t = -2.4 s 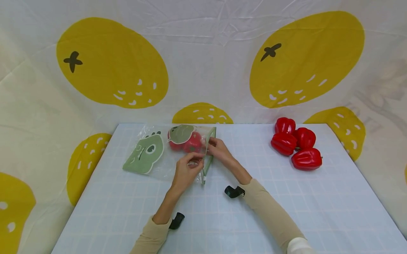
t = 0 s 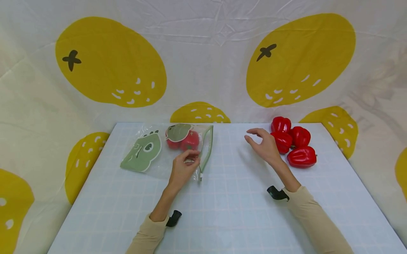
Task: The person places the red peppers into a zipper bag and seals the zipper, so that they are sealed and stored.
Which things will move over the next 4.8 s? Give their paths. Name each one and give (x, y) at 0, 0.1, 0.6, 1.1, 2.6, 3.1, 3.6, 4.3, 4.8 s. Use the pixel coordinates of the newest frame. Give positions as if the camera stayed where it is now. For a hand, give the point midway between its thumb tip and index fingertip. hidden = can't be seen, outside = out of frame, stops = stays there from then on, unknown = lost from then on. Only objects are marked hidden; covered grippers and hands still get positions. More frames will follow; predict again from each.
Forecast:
red bell pepper: (282, 142) (282, 142) (282, 142) (278, 141) (279, 142) (279, 144) (274, 143) (264, 138) (256, 136)
right hand: (247, 135) (249, 135) (264, 136) (275, 139) (282, 143) (282, 144) (278, 142) (269, 137) (261, 134)

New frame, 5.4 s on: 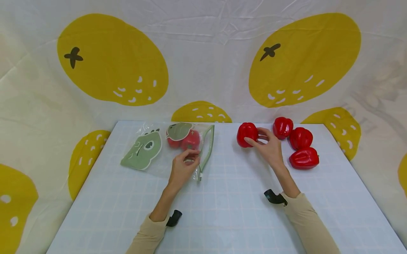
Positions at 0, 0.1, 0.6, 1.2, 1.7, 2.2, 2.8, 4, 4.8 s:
red bell pepper: (175, 137) (175, 137) (175, 137) (175, 137) (175, 137) (175, 137) (172, 135) (166, 134) (164, 132)
red bell pepper: (191, 140) (191, 140) (191, 140) (191, 140) (191, 140) (191, 140) (186, 141) (177, 145) (171, 146)
red bell pepper: (247, 135) (245, 135) (237, 136) (227, 137) (217, 139) (210, 142) (205, 142) (196, 141) (190, 141)
right hand: (253, 133) (251, 133) (243, 134) (232, 136) (223, 138) (214, 141) (209, 141) (204, 143) (198, 141)

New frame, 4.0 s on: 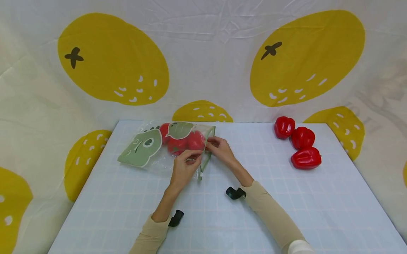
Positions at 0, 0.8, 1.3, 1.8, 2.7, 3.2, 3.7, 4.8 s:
right hand: (205, 142) (199, 141) (200, 140) (214, 140) (242, 138) (262, 138) (281, 141) (303, 156)

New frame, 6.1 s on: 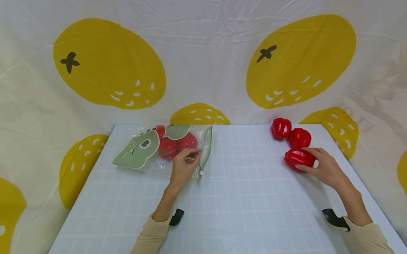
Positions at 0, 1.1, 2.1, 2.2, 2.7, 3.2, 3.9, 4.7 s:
red bell pepper: (299, 159) (279, 147) (254, 140) (252, 139) (239, 139) (226, 140) (210, 143) (205, 144)
right hand: (302, 160) (286, 146) (261, 139) (258, 138) (245, 138) (231, 139) (215, 141) (210, 142)

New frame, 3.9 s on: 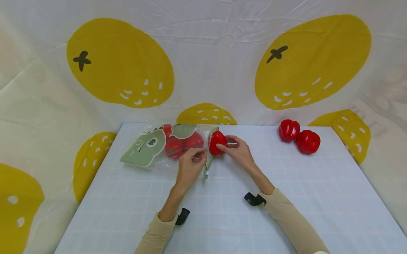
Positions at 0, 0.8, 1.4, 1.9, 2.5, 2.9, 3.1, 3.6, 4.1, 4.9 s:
red bell pepper: (174, 147) (174, 147) (172, 148) (168, 150) (164, 151) (162, 151) stops
red bell pepper: (193, 142) (193, 142) (190, 142) (186, 145) (182, 146) (179, 145) (178, 145) (176, 144) stops
red bell pepper: (218, 143) (212, 144) (209, 145) (205, 145) (201, 144) (199, 143) (197, 143) (194, 144) stops
right hand: (222, 141) (216, 142) (214, 147) (212, 147) (209, 147) (205, 145) (204, 145) (201, 142) (202, 143) (220, 141)

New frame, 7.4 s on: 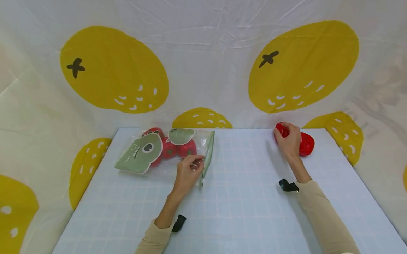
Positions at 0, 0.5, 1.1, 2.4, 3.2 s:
red bell pepper: (283, 131) (283, 131) (283, 131) (281, 134) (275, 137)

